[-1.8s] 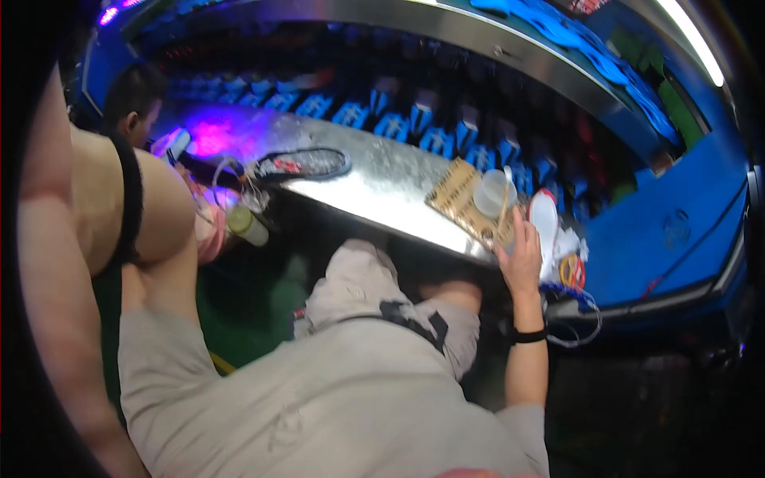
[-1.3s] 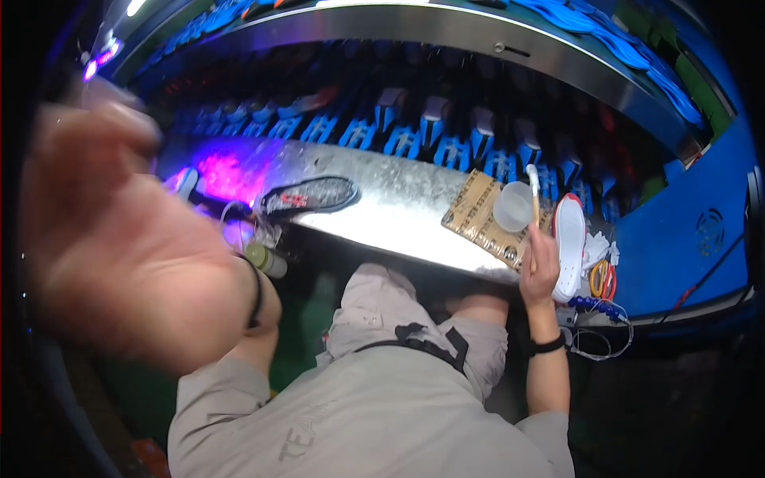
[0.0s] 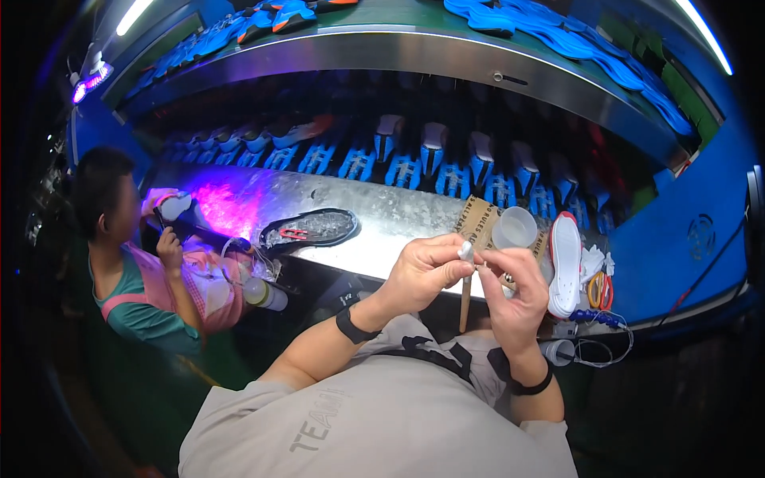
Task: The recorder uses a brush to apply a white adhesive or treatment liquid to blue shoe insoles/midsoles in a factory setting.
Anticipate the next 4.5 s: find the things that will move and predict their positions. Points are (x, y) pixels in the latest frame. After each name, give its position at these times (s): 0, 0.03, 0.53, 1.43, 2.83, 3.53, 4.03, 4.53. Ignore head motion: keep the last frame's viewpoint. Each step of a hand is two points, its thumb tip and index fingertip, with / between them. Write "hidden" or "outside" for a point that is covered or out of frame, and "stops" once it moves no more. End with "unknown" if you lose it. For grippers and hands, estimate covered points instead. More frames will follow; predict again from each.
wooden-handled brush with white tip: (465, 287) (463, 285) (452, 237) (444, 275) (435, 273) (585, 208) (576, 204) (556, 215)
blue and orange shoe sole: hidden hidden hidden hidden (294, 5) outside (381, 1) (398, 37)
left hand: (472, 266)/(477, 264) (473, 267)/(478, 263) (464, 268)/(469, 259) (446, 253)/(467, 251) (441, 242)/(449, 235) (326, 6)/(323, 5) outside/(331, 7) (381, 49)/(380, 50)
right hand: (490, 272)/(492, 257) (484, 267)/(486, 252) (472, 259)/(478, 255) (531, 266)/(531, 263) (442, 310)/(449, 285) (587, 250)/(567, 240) (572, 238)/(558, 230) (545, 227)/(541, 226)

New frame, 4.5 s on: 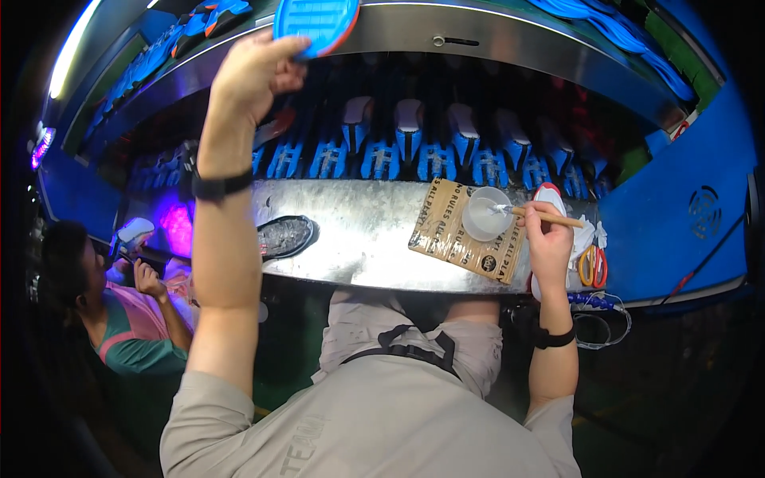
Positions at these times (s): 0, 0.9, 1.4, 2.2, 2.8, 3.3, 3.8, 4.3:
wooden-handled brush with white tip: (538, 215) (524, 227) (489, 243) (464, 251) (475, 250) (461, 258) (442, 287) (436, 305)
blue and orange shoe sole: (314, 22) (362, 235) (369, 211) (377, 237) (366, 259) (366, 263) (363, 264) (353, 257)
left hand: (305, 38)/(306, 38) (337, 246)/(375, 241) (377, 245)/(389, 236) (376, 254)/(394, 243) (360, 295)/(377, 240) (371, 317)/(374, 249) (368, 319)/(372, 250) (358, 313)/(361, 242)
right hand: (529, 209)/(525, 208) (517, 222)/(513, 219) (494, 238)/(486, 231) (475, 249)/(463, 242) (485, 251)/(476, 240) (456, 257)/(453, 244) (436, 286)/(431, 273) (428, 304)/(422, 292)

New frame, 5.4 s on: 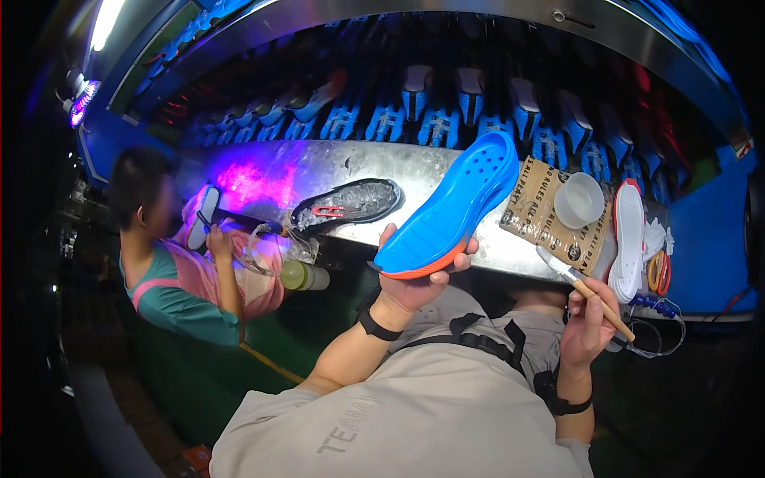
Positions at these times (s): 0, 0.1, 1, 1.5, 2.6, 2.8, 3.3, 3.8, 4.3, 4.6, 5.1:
wooden-handled brush with white tip: (586, 293) (585, 293) (619, 287) (619, 259) (623, 240) (619, 218) (607, 210) (573, 254) (570, 266) (568, 260) (556, 296)
blue and orange shoe sole: (452, 209) (450, 209) (483, 155) hidden hidden hidden hidden hidden hidden hidden hidden
blue and orange shoe sole: hidden hidden outside outside (445, 278) (479, 294) (466, 263) (477, 276) (478, 277) (476, 279) (474, 272)
left hand: (386, 222)/(464, 217) (385, 221)/(462, 217) (385, 168)/(487, 142) outside (440, 211)/(458, 209) (454, 275)/(487, 263) (452, 277)/(472, 241) (463, 285)/(487, 248) (466, 286)/(490, 252) (464, 291)/(490, 253) (460, 287)/(482, 243)
right hand: (596, 300)/(590, 280) (594, 300)/(588, 280) (617, 304)/(628, 254) (635, 268)/(621, 245) (621, 236)/(615, 226) (615, 213)/(610, 207) (603, 205)/(601, 202) (569, 255)/(565, 240) (561, 268)/(557, 254) (564, 259)/(560, 246) (547, 298)/(541, 284)

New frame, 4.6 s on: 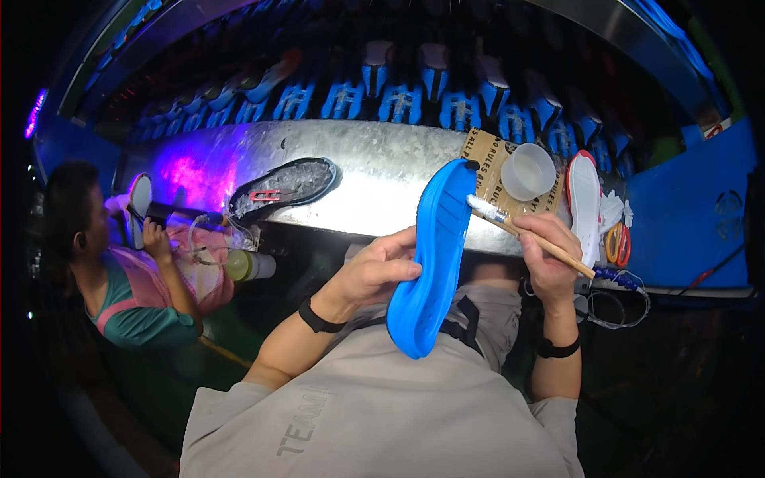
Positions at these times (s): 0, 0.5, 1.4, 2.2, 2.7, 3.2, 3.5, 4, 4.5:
wooden-handled brush with white tip: (530, 237) (519, 273) (553, 259) (560, 257) (534, 225) (556, 227) (571, 228) (546, 176) (548, 183)
blue and orange shoe sole: (433, 258) (430, 251) (371, 201) outside outside outside outside hidden hidden
blue and orange shoe sole: hidden hidden hidden hidden hidden outside outside (362, 222) (362, 198)
left hand: (420, 271)/(446, 232) (416, 268)/(437, 221) (349, 211)/(394, 210) outside outside outside outside (343, 242)/(369, 231) (349, 244)/(374, 205)
right hand: (524, 236)/(520, 222) (509, 276)/(502, 262) (563, 270)/(551, 250) (561, 262)/(553, 242) (553, 244)/(547, 233) (555, 236)/(550, 229) (575, 228)/(571, 219) (536, 170)/(534, 177) (534, 178)/(532, 181)

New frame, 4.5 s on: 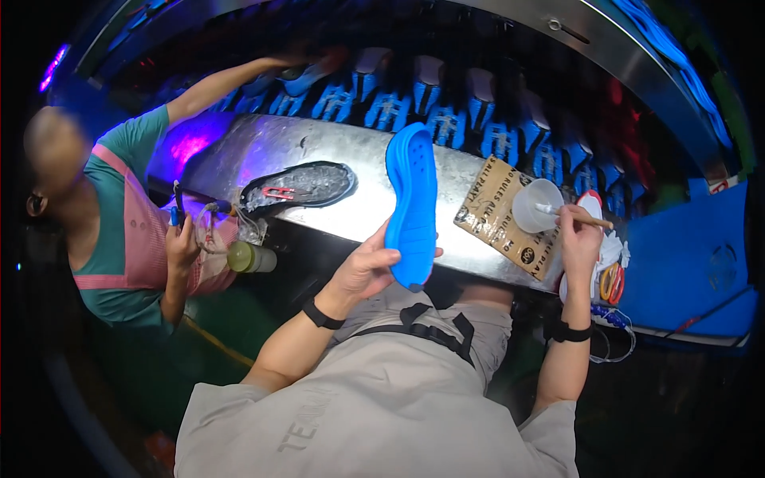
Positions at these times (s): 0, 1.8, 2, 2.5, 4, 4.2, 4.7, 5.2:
wooden-handled brush with white tip: (574, 216) (538, 253) (531, 251) (517, 288) (583, 277) (581, 270) (572, 268) (555, 262)
blue and orange shoe sole: (412, 206) (445, 231) (451, 236) (444, 226) (414, 210) (411, 205) (419, 189) (414, 161)
left hand: (399, 248)/(419, 213) (431, 300)/(441, 224) (434, 307)/(447, 229) (429, 294)/(443, 225) (346, 217)/(430, 225) (345, 218)/(424, 222) (355, 202)/(431, 202) (338, 184)/(441, 179)
right hand: (564, 210)/(560, 212) (524, 251)/(521, 238) (523, 245)/(522, 232) (501, 282)/(499, 274) (584, 276)/(589, 256) (581, 264)/(586, 248) (573, 252)/(580, 234) (558, 247)/(563, 233)

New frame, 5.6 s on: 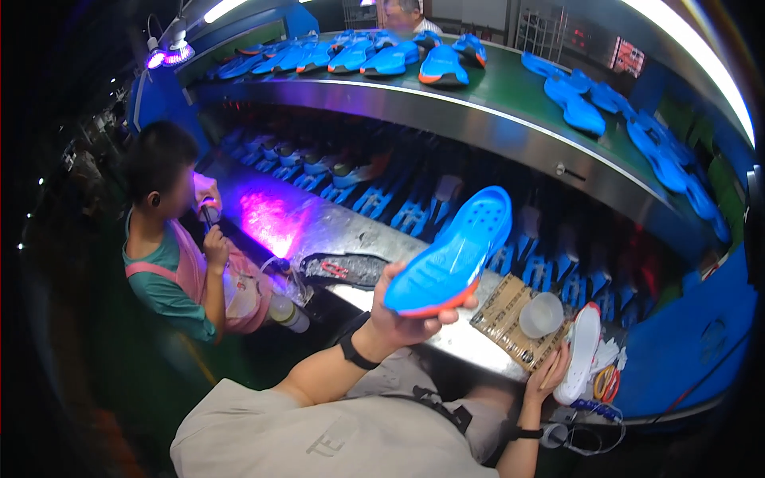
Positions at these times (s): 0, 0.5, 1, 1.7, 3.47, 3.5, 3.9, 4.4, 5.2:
wooden-handled brush with white tip: (552, 368) (550, 361) (552, 362) (567, 320) (508, 366) (508, 367) (499, 378) (549, 377) (560, 373)
blue and orange shoe sole: (452, 255) (521, 33) (480, 57) (480, 57) (480, 57) (480, 57) (480, 57) (480, 57) hidden
blue and orange shoe sole: (442, 67) (442, 67) (446, 63) (416, 280) (442, 346) (440, 346) (437, 337) (444, 314) (534, 91)
left hand: (403, 257)/(472, 271) (507, 38)/(536, 46) (451, 61)/(444, 73) (363, 217)/(369, 217) (429, 351)/(451, 330) (428, 350)/(451, 328) (424, 341)/(446, 319) (427, 313)/(450, 293) (484, 77)/(488, 75)
right hand: (556, 354)/(563, 343) (553, 355)/(559, 344) (553, 356)/(561, 344) (559, 316)/(558, 317) (497, 362)/(495, 356) (496, 364)/(494, 358) (486, 376)/(483, 368) (555, 380)/(550, 369) (572, 381)/(565, 373)

